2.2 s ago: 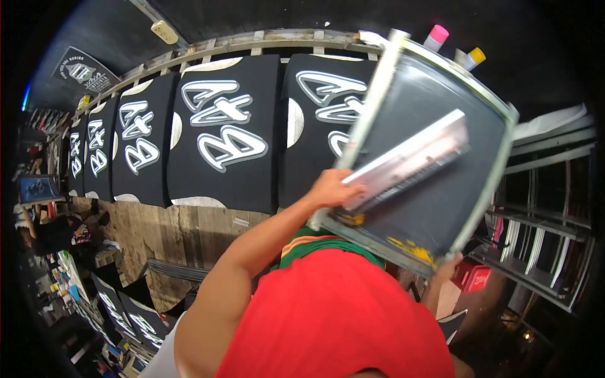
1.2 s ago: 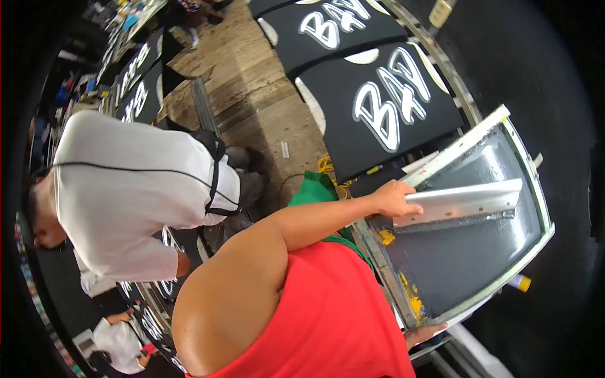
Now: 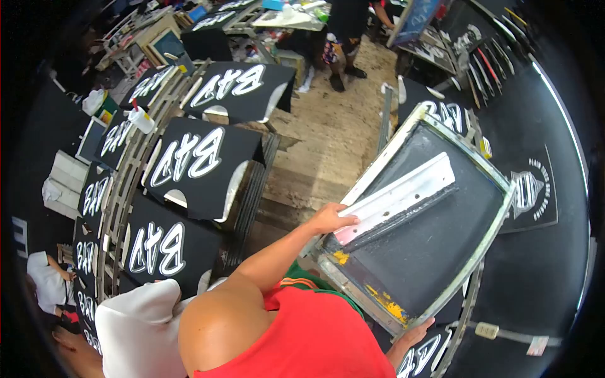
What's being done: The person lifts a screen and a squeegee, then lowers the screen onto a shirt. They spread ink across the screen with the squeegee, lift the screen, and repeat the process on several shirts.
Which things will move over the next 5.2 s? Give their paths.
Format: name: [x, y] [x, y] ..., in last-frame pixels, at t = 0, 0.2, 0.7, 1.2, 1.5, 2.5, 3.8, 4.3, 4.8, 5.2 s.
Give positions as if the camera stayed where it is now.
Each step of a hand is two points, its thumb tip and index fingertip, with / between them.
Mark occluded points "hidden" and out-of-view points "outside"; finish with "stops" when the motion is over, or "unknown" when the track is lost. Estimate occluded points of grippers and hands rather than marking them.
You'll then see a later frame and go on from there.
screen printing frame: [416, 217] [400, 161] [332, 28] outside outside outside outside outside outside outside
metal-handled squeegee: [397, 200] [371, 143] [304, 21] outside outside outside outside outside outside outside
left hand: [357, 221]/[352, 216] [334, 170]/[327, 167] [295, 38]/[293, 45] outside/[260, 2] outside outside outside outside outside outside
right hand: [434, 316]/[420, 315] [439, 257]/[430, 260] [393, 61]/[392, 72] [336, 5]/[336, 14] outside/[315, 1] outside outside/[161, 0] outside/[159, 0] [155, 2]/[152, 4] [153, 3]/[149, 6]

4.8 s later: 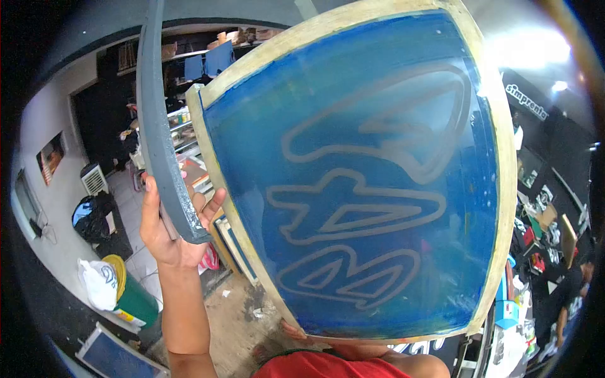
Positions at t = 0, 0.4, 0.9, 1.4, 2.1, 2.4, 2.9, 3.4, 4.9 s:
screen printing frame: [364, 184] [361, 184] [390, 180] [448, 198] [486, 237] [465, 243] [432, 224] [430, 213] [437, 210]
metal-handled squeegee: [163, 128] [164, 101] [240, 89] [311, 93] [352, 102] [364, 105] [417, 134] [438, 159] [451, 171]
left hand: [145, 177]/[179, 164] [153, 131]/[165, 134] [231, 107]/[238, 110] [301, 105]/[307, 102] [343, 106]/[348, 107] [354, 107]/[359, 108] [405, 138]/[407, 143] [427, 157]/[425, 161] [441, 162]/[443, 162]
right hand: [333, 284]/[318, 302] [304, 260]/[282, 269] [341, 232]/[322, 234] [377, 199]/[362, 197] [419, 182]/[415, 178] [432, 221]/[429, 228] [415, 214]/[403, 226] [421, 193]/[411, 199] [446, 180]/[455, 178]

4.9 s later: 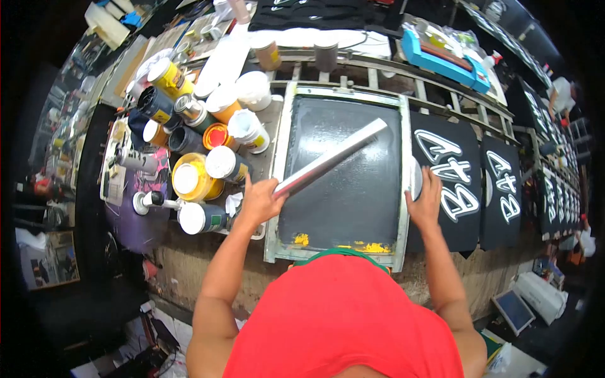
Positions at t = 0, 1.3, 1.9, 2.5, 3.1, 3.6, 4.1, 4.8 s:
metal-handled squeegee: [329, 159] [343, 167] [347, 191] [349, 115] [346, 167] [349, 111] [346, 211] [344, 190]
left hand: [282, 194]/[277, 186] [290, 173]/[291, 167] [289, 197]/[292, 192] [303, 105]/[308, 96] [293, 163]/[300, 152] [299, 108]/[308, 96] [289, 212]/[299, 194] [288, 187]/[298, 172]
right hand: [410, 191]/[425, 166] [391, 163]/[384, 155] [401, 191]/[394, 183] [395, 133]/[393, 120] [398, 174]/[391, 162] [394, 116]/[389, 105] [397, 217]/[390, 200] [398, 198]/[390, 182]

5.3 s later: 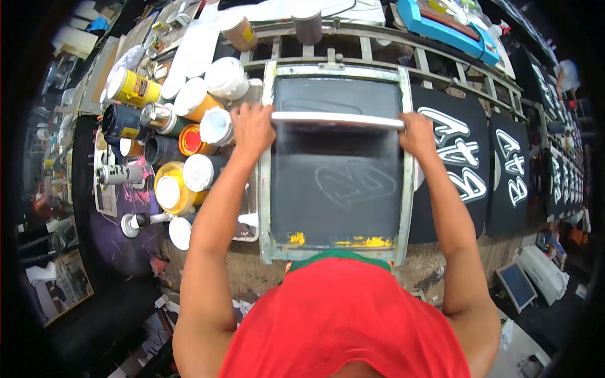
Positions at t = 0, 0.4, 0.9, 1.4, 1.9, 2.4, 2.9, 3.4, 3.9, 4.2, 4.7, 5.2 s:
screen printing frame: [336, 163] [336, 163] [336, 163] [336, 163] [336, 163] [338, 166] [424, 213] [465, 257] [453, 188] [458, 188] [460, 181] [457, 176]
metal-handled squeegee: [337, 121] [337, 70] [336, 69] [340, 74] [335, 231] [316, 197] [403, 236] [461, 262] [467, 206] [477, 206] [481, 201] [474, 190]
left hand: [264, 119]/[272, 110] [278, 75]/[283, 59] [280, 72]/[285, 60] [284, 77]/[287, 69] [276, 232]/[282, 222] [279, 231]/[269, 221] [360, 260]/[354, 246] [425, 272]/[416, 258] [450, 243]/[438, 239] [463, 242]/[447, 241] [463, 233]/[448, 231] [461, 222]/[446, 221]
right hand: [405, 126]/[399, 116] [395, 80]/[392, 71] [390, 80]/[390, 67] [393, 82]/[391, 76] [394, 239]/[388, 225] [413, 224]/[406, 230] [452, 300]/[443, 297] [473, 334]/[461, 330] [506, 236]/[495, 242] [509, 232]/[497, 237] [512, 228]/[502, 229] [507, 224]/[500, 227]

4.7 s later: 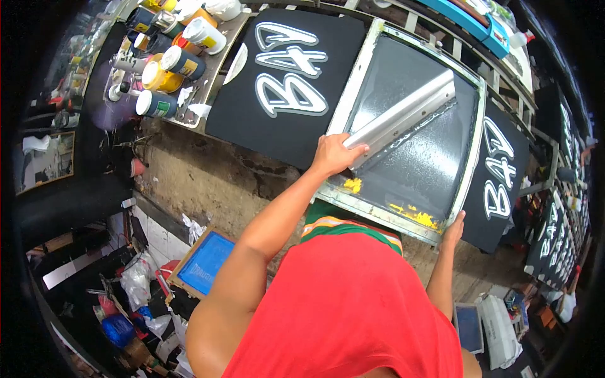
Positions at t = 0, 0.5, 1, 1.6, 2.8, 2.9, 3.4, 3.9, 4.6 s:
metal-handled squeegee: [402, 118] [404, 115] [406, 117] [431, 128] [424, 149] [420, 149] [432, 126] [435, 122] [430, 126]
left hand: [366, 147]/[349, 142] [372, 140]/[356, 137] [372, 139]/[357, 134] [385, 137]/[369, 127] [368, 148]/[359, 138] [371, 146]/[362, 137] [382, 110]/[389, 97] [377, 93]/[391, 88] [372, 100]/[384, 90]
right hand: [465, 210]/[453, 211] [460, 204]/[452, 209] [463, 197]/[464, 202] [485, 154]/[494, 142] [467, 175]/[482, 148] [464, 171]/[473, 144] [470, 157]/[466, 142] stops

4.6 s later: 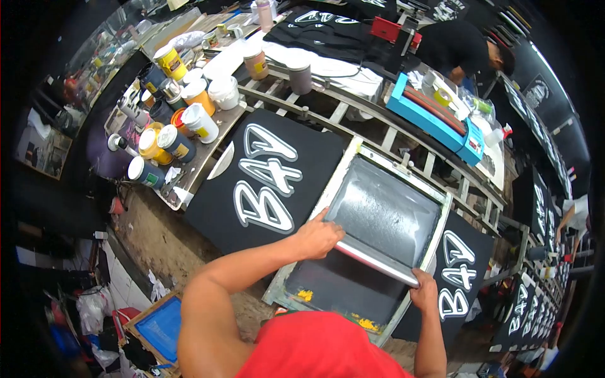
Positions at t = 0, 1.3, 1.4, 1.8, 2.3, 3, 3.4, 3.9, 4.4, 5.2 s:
metal-handled squeegee: [376, 261] [374, 248] [374, 256] [355, 301] [360, 289] [409, 189] [357, 293] [398, 216] [400, 214] [379, 262]
left hand: [325, 239]/[338, 229] [330, 229]/[342, 215] [329, 234]/[339, 221] [308, 281]/[318, 269] [312, 269]/[321, 259] [370, 168]/[381, 160] [312, 267]/[326, 258] [353, 196]/[369, 184] [356, 190]/[372, 181] [330, 238]/[343, 230]
right hand: [415, 284]/[415, 268] [414, 272]/[413, 255] [412, 282]/[412, 265] [393, 323]/[392, 309] [398, 311]/[402, 293] [442, 211]/[440, 199] [393, 313]/[396, 296] [434, 239]/[432, 225] [435, 237]/[433, 222] [419, 284]/[417, 272]

